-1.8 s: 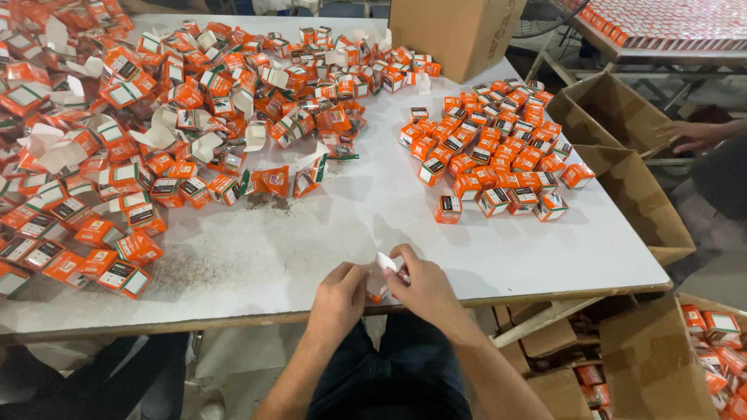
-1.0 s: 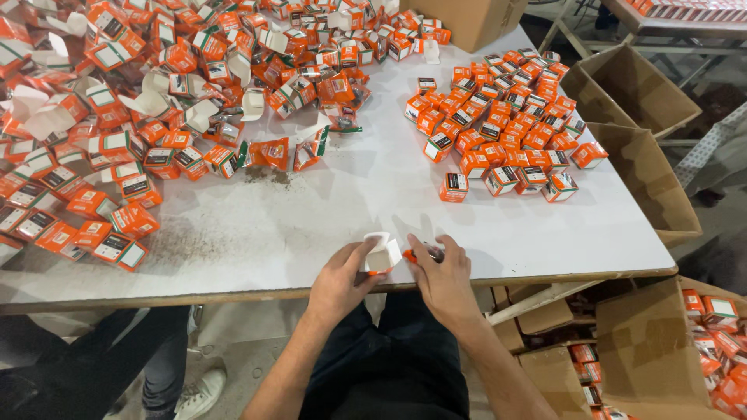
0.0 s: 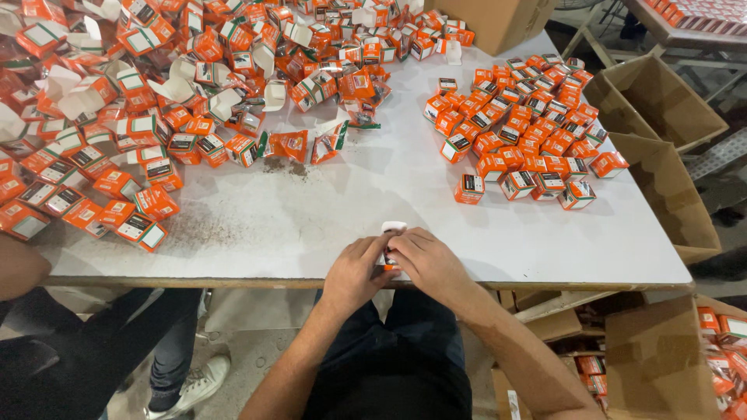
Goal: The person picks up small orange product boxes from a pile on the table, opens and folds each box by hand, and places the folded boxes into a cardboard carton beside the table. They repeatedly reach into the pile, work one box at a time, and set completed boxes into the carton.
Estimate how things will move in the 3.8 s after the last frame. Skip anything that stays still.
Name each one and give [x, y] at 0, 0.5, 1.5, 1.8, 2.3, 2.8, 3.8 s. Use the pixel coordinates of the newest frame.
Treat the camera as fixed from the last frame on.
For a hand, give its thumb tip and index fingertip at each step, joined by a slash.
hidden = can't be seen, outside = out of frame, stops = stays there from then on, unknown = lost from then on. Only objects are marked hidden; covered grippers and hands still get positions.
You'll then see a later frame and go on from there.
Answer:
small orange product box: [391, 251] [339, 257] [330, 266] [336, 265] [335, 264] [309, 264] [389, 195]
orange plastic parts packet: [391, 255] [316, 267] hidden hidden hidden hidden hidden
small orange product box: [328, 141] [328, 141] [328, 141] [328, 141] [328, 141] [328, 141] [254, 137]
left hand: [395, 274]/[390, 234] [319, 282]/[310, 254] [302, 282]/[296, 265] [311, 277]/[303, 256] [311, 273]/[300, 256] [267, 274]/[268, 262] [283, 119]/[277, 102]
right hand: [394, 257]/[394, 246] [317, 278]/[320, 256] [313, 273]/[308, 256] [314, 276]/[317, 258] [313, 271]/[311, 259] [281, 273]/[274, 264] [269, 171]/[270, 155]

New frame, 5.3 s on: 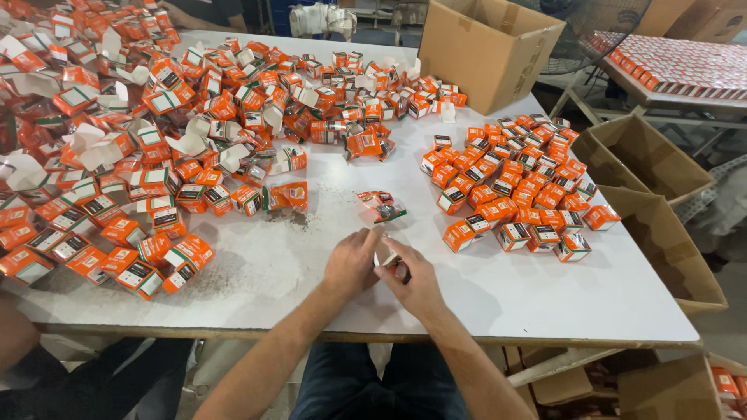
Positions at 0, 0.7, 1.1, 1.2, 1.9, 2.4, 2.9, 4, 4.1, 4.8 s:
small orange product box: [385, 254] [410, 292] [426, 287] [427, 292] [436, 296] [443, 294] [431, 279] [460, 296] [461, 296] [492, 288]
orange plastic parts packet: [399, 271] [438, 280] [449, 282] [447, 286] [446, 289] [431, 308] [424, 287] hidden hidden hidden
left hand: [398, 261]/[386, 224] [385, 313]/[399, 291] [405, 318]/[409, 300] [419, 324]/[416, 304] [430, 321]/[426, 274] [454, 327]/[473, 294] outside [438, 316]/[430, 299] [441, 317]/[428, 296] [457, 317]/[462, 294]
right hand: [378, 269]/[388, 238] [422, 282]/[420, 262] [434, 281]/[431, 264] [431, 280]/[436, 263] [447, 319]/[437, 291] [445, 297]/[433, 281] [426, 294]/[426, 278] [455, 318]/[446, 295] [453, 323]/[446, 297] [483, 314]/[477, 295]

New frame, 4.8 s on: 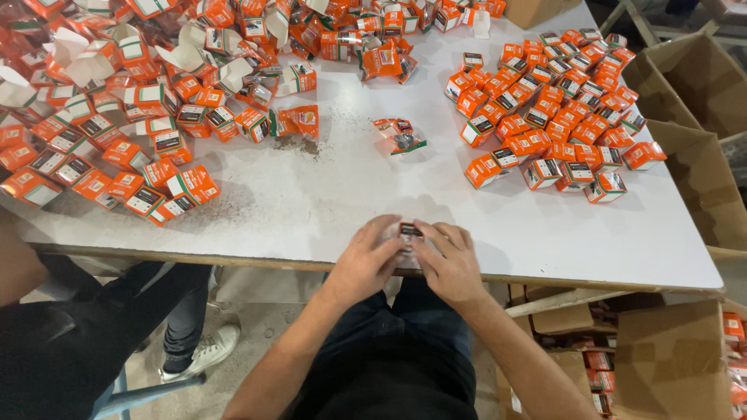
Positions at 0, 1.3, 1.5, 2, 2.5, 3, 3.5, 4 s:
small orange product box: [409, 237] [500, 160] stops
small orange product box: hidden [407, 242] [412, 243] [419, 239] [436, 233] [431, 230] stops
orange plastic parts packet: [400, 136] [443, 270] [449, 258] [447, 256] [459, 269] [459, 296] [445, 240] [443, 246]
left hand: [395, 255]/[398, 239] [422, 267]/[430, 231] [428, 277]/[423, 238] [438, 263]/[425, 239] [448, 254]/[453, 213] [449, 262]/[451, 221] [449, 265]/[444, 217] [443, 265]/[439, 224]
right hand: [419, 254]/[413, 239] [429, 269]/[432, 242] [433, 246]/[436, 237] [447, 233]/[453, 229] [466, 278]/[474, 246] [447, 294]/[459, 286] [450, 243]/[447, 224] [449, 257]/[446, 226]

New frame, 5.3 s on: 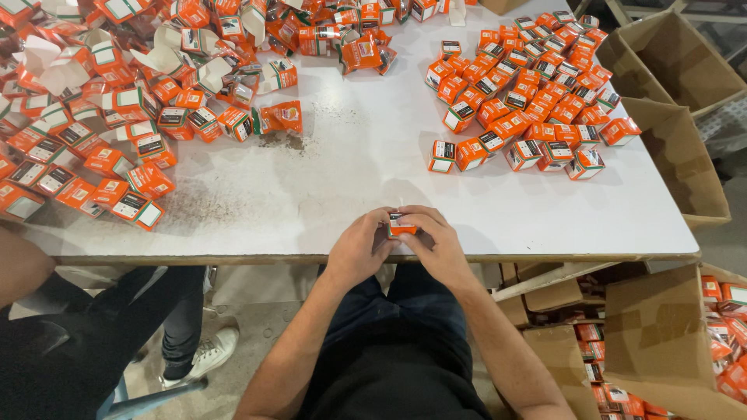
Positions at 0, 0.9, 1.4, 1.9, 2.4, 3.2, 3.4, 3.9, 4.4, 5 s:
small orange product box: [402, 224] [432, 120] [432, 97] stops
small orange product box: [278, 76] [278, 76] [278, 76] [311, 52] [382, 188] [394, 206] stops
orange plastic parts packet: [279, 118] [278, 106] [324, 162] [367, 152] [408, 180] [445, 214] [408, 206] [394, 203] stops
left hand: [395, 244]/[387, 218] [318, 120]/[298, 83] [274, 42]/[268, 34] [320, 35]/[313, 16] [375, 194]/[399, 177] [389, 224]/[385, 185] [390, 224]/[388, 177] [388, 224]/[387, 185] [388, 223]/[382, 185] [385, 224]/[380, 201]
right hand: [404, 237]/[401, 221] [413, 146]/[412, 121] [314, 154]/[300, 134] [366, 139]/[359, 133] [399, 176]/[399, 158] [436, 218]/[445, 190] [416, 210]/[419, 194] [400, 196]/[393, 184] [398, 194]/[395, 187] [395, 210]/[392, 198]

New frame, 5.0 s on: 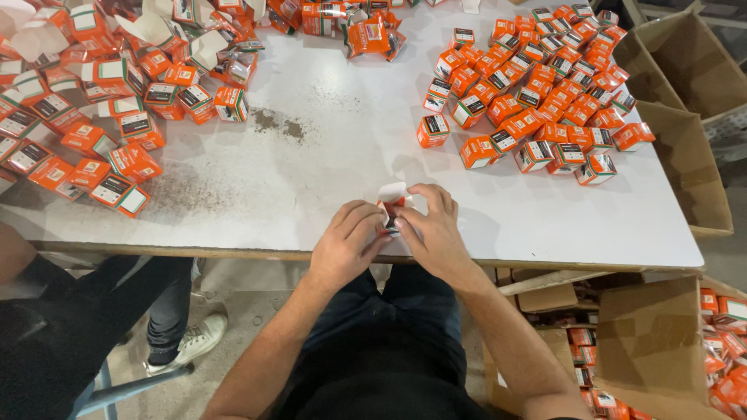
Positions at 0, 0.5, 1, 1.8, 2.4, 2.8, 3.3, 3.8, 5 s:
small orange product box: [393, 211] [399, 210] [405, 220] [405, 218] [409, 203] [446, 136] [446, 78] [440, 90] [455, 130]
orange plastic parts packet: hidden hidden hidden hidden hidden hidden hidden [254, 32] [324, 105]
orange plastic parts packet: hidden hidden hidden hidden hidden hidden hidden [298, 95] [333, 165]
clear and orange parts packet: hidden hidden hidden hidden hidden hidden hidden [315, 40] [361, 123]
left hand: [387, 240]/[383, 217] [389, 238]/[392, 219] [394, 240]/[387, 221] [398, 240]/[402, 220] [396, 230]/[405, 214] [380, 177]/[378, 138] outside [341, 54]/[316, 30] [291, 135]/[312, 113]
right hand: [399, 224]/[395, 210] [407, 230]/[403, 206] [412, 231]/[402, 211] [413, 229]/[407, 217] [419, 221]/[416, 211] [438, 159]/[445, 150] [432, 104]/[438, 83] [425, 113]/[428, 94] [427, 206]/[417, 198]

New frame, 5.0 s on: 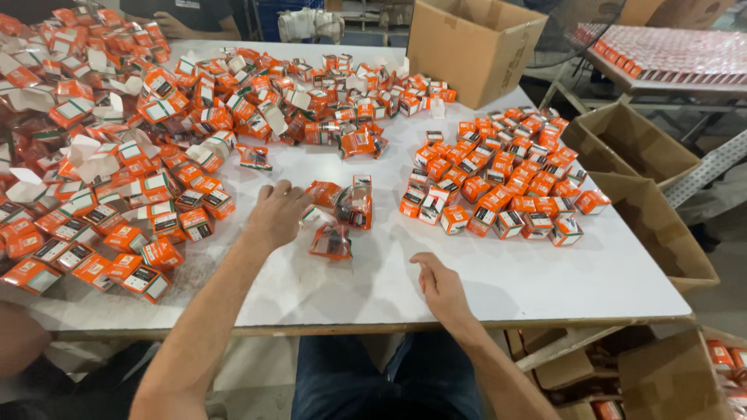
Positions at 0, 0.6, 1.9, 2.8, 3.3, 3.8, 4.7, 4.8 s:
small orange product box: [315, 217] [358, 270] [398, 284] [402, 278] [401, 279] [406, 288] [406, 286] [429, 255]
orange plastic parts packet: [425, 280] [407, 292] [409, 276] [400, 287] hidden hidden hidden hidden
left hand: [298, 215]/[316, 196] [366, 285]/[356, 251] [403, 307]/[396, 260] [401, 303]/[395, 273] [399, 304]/[400, 284] [397, 309]/[394, 294] [396, 308]/[396, 295] [399, 306]/[396, 286]
right hand: [422, 269]/[412, 262] [387, 291]/[397, 266] [415, 301]/[405, 277] [406, 294]/[405, 274] [410, 298]/[410, 270] [415, 293]/[418, 269] [416, 306]/[411, 292] [434, 271]/[432, 261]

